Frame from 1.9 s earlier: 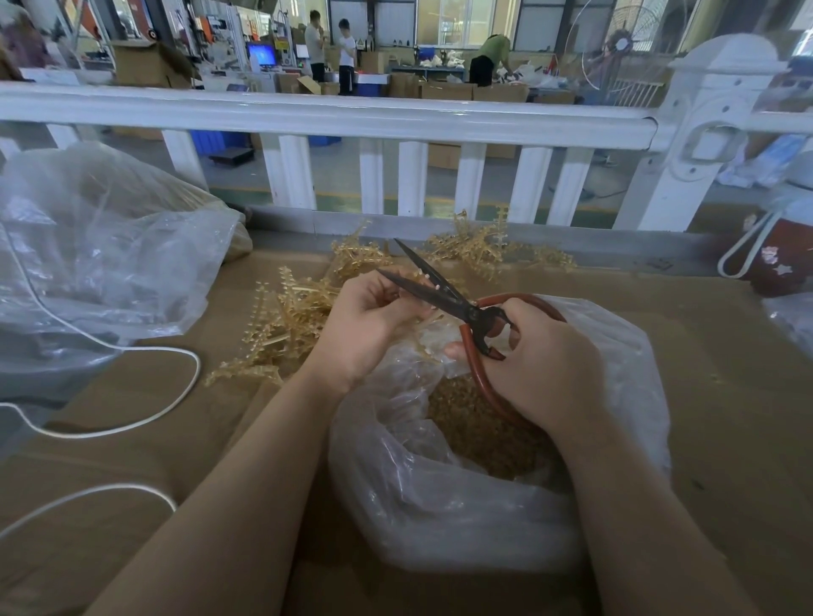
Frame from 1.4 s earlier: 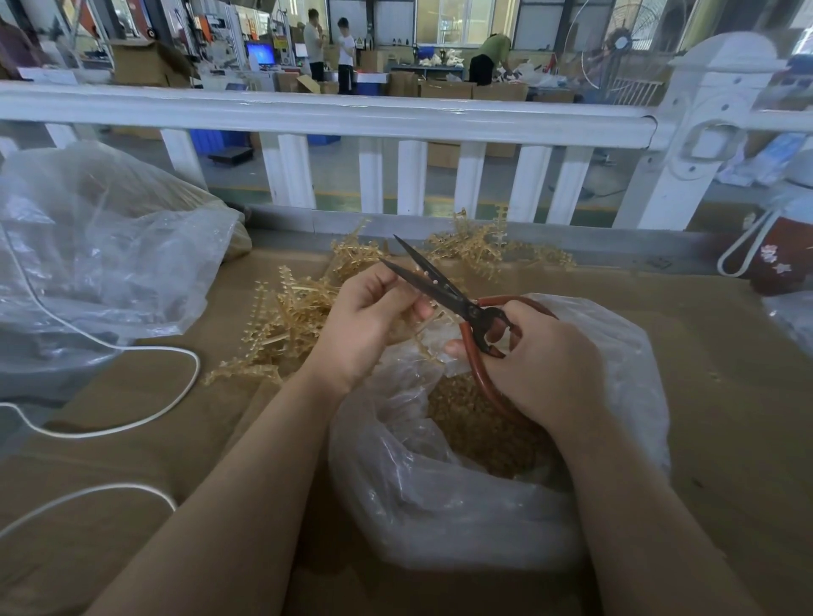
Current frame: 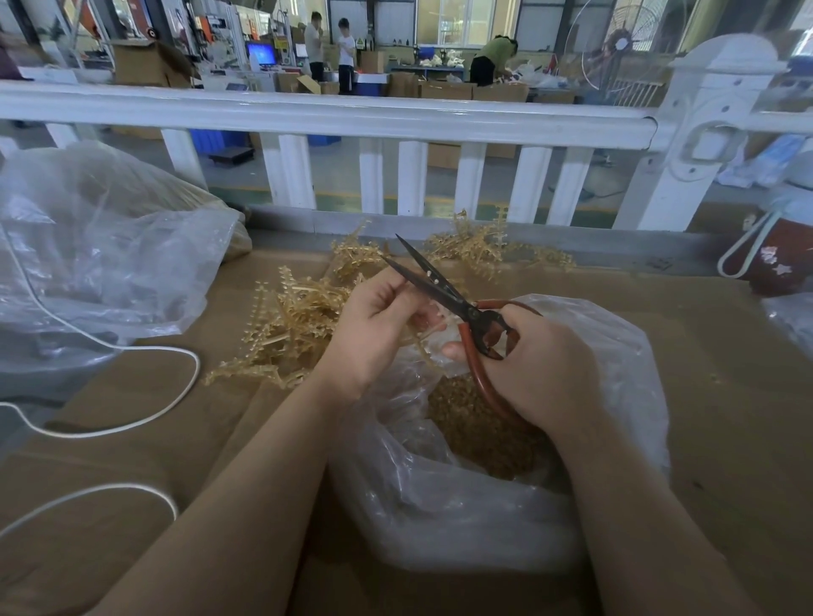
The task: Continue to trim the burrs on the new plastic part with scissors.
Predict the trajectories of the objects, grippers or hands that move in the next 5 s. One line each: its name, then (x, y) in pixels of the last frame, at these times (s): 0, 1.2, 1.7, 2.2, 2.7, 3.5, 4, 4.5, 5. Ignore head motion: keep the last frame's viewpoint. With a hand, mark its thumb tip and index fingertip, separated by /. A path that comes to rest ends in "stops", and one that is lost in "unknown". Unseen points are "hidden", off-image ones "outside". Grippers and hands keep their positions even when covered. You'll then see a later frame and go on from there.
red-handled scissors: (473, 315) (472, 314) (470, 313) (471, 308) (529, 275) (523, 275) (529, 273) (480, 306) (475, 308)
amber branched plastic part: (426, 325) (426, 327) (425, 324) (442, 308) (452, 305) (457, 288) (445, 267) (438, 278) (433, 283)
left hand: (417, 290)/(435, 299) (422, 298)/(440, 305) (418, 294)/(439, 303) (440, 298)/(444, 322) (436, 285)/(431, 287) (454, 315)/(450, 310) (434, 290)/(434, 285) (428, 285)/(419, 286) (428, 297)/(430, 292)
right hand: (442, 343)/(473, 336) (444, 343)/(482, 339) (445, 343)/(473, 340) (444, 335)/(457, 335) (487, 303)/(487, 316) (484, 301)/(484, 303) (491, 292)/(502, 310) (448, 330)/(486, 323) (442, 332)/(488, 326)

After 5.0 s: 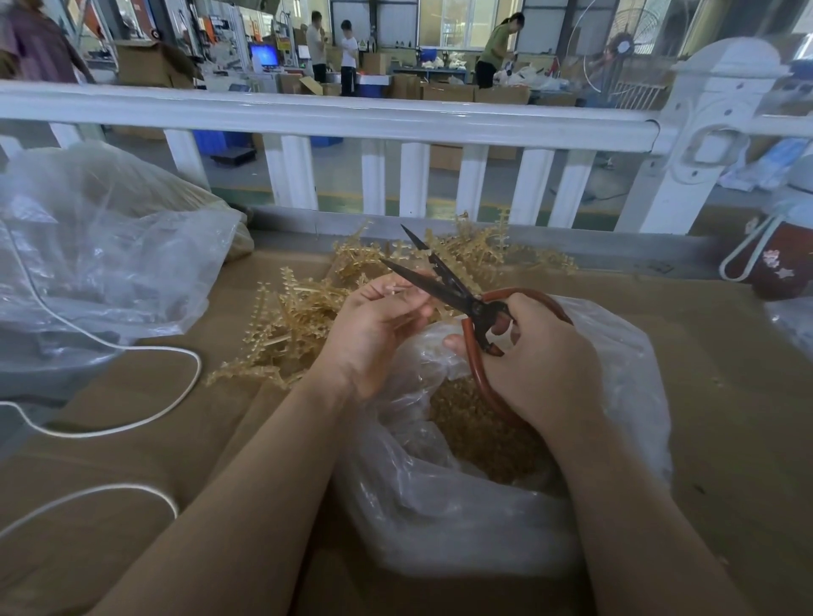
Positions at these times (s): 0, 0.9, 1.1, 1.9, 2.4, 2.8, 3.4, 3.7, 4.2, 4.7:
red-handled scissors: (478, 310) (477, 312) (480, 313) (497, 294) (508, 288) (497, 296) (497, 291) (474, 317) (480, 314) (482, 315)
amber branched plastic part: (436, 285) (438, 278) (441, 279) (454, 283) (460, 297) (450, 311) (440, 299) (430, 302) (428, 306) (430, 312)
left hand: (430, 299)/(433, 294) (427, 295)/(423, 293) (433, 291)/(431, 289) (460, 303)/(458, 291) (457, 292)/(453, 285) (438, 291)/(437, 289) (422, 281)/(427, 284) (413, 287)/(429, 283) (414, 286)/(425, 292) (427, 290)/(437, 294)
right hand: (444, 333)/(491, 328) (447, 334)/(493, 339) (446, 335)/(488, 339) (465, 319)/(474, 321) (474, 321)/(478, 322) (466, 333)/(474, 327) (467, 313)/(488, 312) (449, 335)/(480, 335) (464, 333)/(492, 340) (475, 332)/(505, 350)

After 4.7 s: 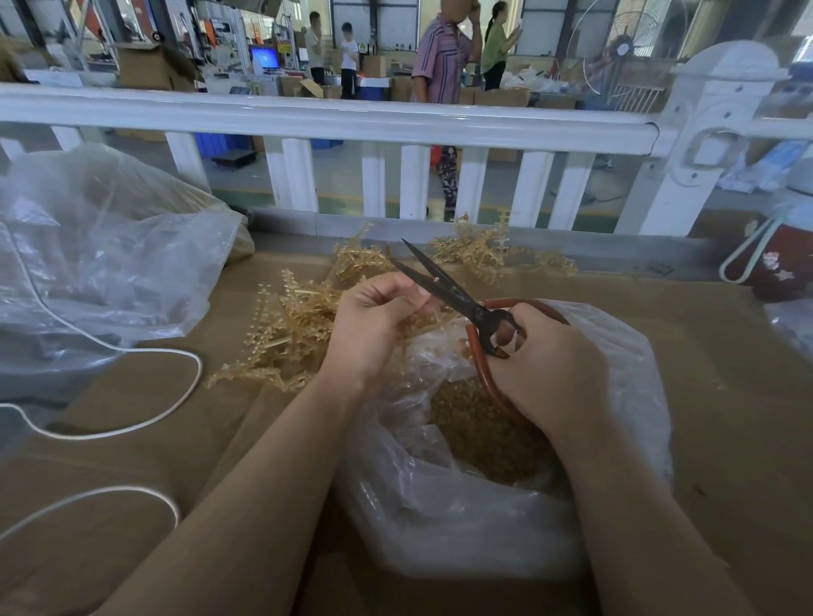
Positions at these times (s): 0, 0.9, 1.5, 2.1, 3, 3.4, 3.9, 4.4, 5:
red-handled scissors: (481, 318) (482, 314) (473, 311) (515, 286) (497, 297) (475, 317) stops
amber branched plastic part: (429, 315) (434, 311) (447, 325) (463, 305) (424, 277) (409, 279) (408, 279) (410, 281) (414, 281)
left hand: (427, 293)/(437, 297) (420, 286)/(428, 290) (441, 300)/(447, 300) (462, 342)/(469, 342) (424, 286)/(429, 271) (423, 289)/(424, 277) (422, 287)/(423, 274) (420, 294)/(425, 283) (432, 298)/(440, 288)
right hand: (474, 335)/(505, 353) (475, 327)/(493, 350) (455, 334)/(465, 344) (484, 305)/(492, 319) (460, 321)/(487, 320) (445, 344)/(482, 334) (447, 341)/(481, 339) (447, 341)/(488, 338) (450, 339)/(494, 345)

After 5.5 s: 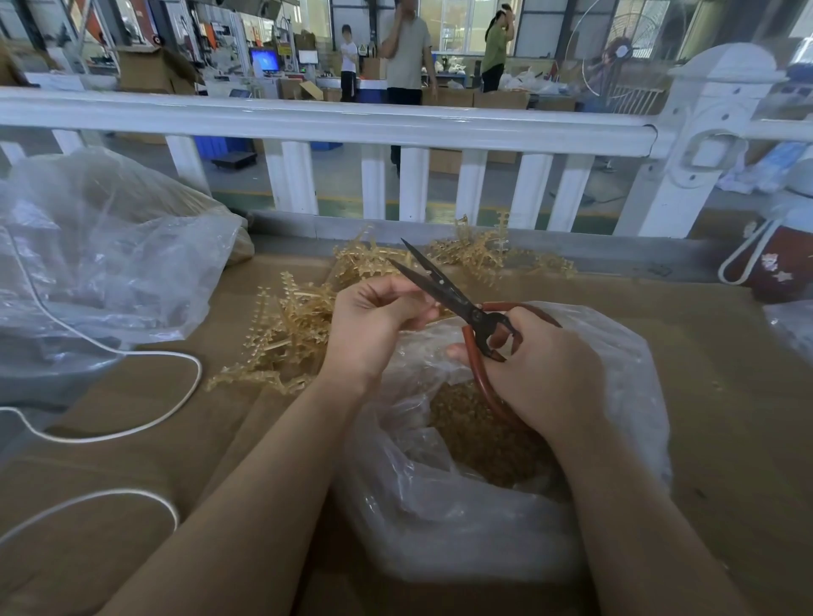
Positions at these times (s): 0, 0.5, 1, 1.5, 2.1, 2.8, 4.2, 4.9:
amber branched plastic part: (414, 286) (412, 287) (418, 290) (443, 305) (440, 289) (433, 298) (453, 310) (434, 288)
left hand: (427, 302)/(436, 295) (428, 307)/(438, 302) (430, 306)/(437, 307) (466, 339)/(471, 328) (432, 296)/(439, 305) (425, 296)/(440, 299) (457, 322)/(463, 329) (429, 295)/(429, 301)
right hand: (450, 342)/(493, 348) (448, 341)/(497, 352) (452, 342)/(492, 351) (452, 332)/(465, 335) (451, 340)/(486, 327) (455, 341)/(502, 349) (463, 325)/(479, 337) (445, 346)/(485, 334)

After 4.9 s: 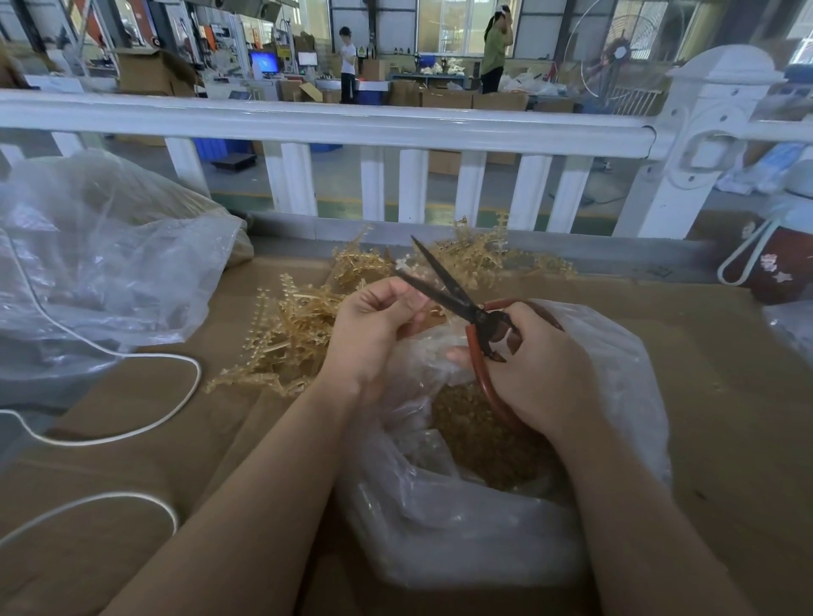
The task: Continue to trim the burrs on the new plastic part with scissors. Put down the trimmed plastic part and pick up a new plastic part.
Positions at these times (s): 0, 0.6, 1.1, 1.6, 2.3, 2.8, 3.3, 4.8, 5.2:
left hand: (430, 296)/(429, 302) (426, 301)/(436, 306) (430, 300)/(437, 303) (431, 297)/(439, 303) (432, 300)/(439, 302) (421, 290)/(432, 292) (413, 296)/(430, 287) (414, 290)/(427, 290) (425, 293)/(440, 285)
right hand: (446, 347)/(485, 335) (452, 344)/(498, 349) (452, 339)/(496, 337) (457, 337)/(504, 353) (453, 340)/(499, 353) (447, 341)/(494, 348) (446, 348)/(481, 338) stops

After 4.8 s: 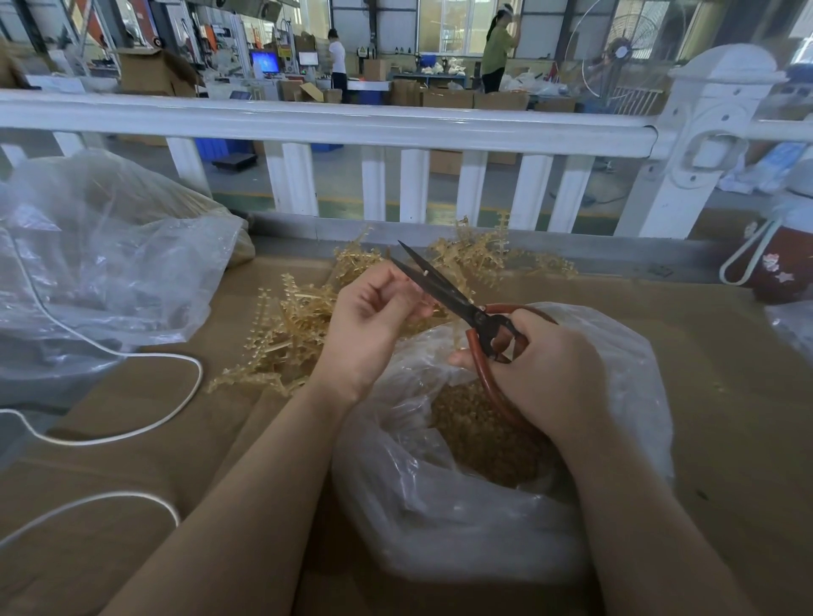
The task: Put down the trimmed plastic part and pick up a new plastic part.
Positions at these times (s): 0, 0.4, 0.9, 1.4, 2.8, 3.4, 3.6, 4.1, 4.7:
red-handled scissors: (480, 321) (480, 320) (477, 321) (508, 298) (508, 314) (514, 311) stops
amber branched plastic part: (438, 290) (443, 292) (444, 295) (404, 296) (425, 305) stops
amber branched plastic part: (360, 263) (360, 263) (360, 263) (360, 263) (360, 263) (360, 263) (360, 263) (366, 263) (403, 225)
left hand: (416, 290)/(428, 290) (426, 292)/(441, 284) (422, 286)/(442, 286) (377, 283)/(375, 285) (299, 322)/(295, 289) (416, 314)/(407, 335) (408, 303)/(404, 315) (423, 294)/(411, 297) (364, 220)/(392, 235)
right hand: (453, 345)/(484, 341) (452, 348)/(481, 339) (448, 351)/(484, 346) (472, 321)/(507, 334) (494, 320)/(517, 353) (496, 315)/(512, 337) (494, 314)/(512, 339) (486, 318)/(516, 342) (483, 315)/(515, 345)

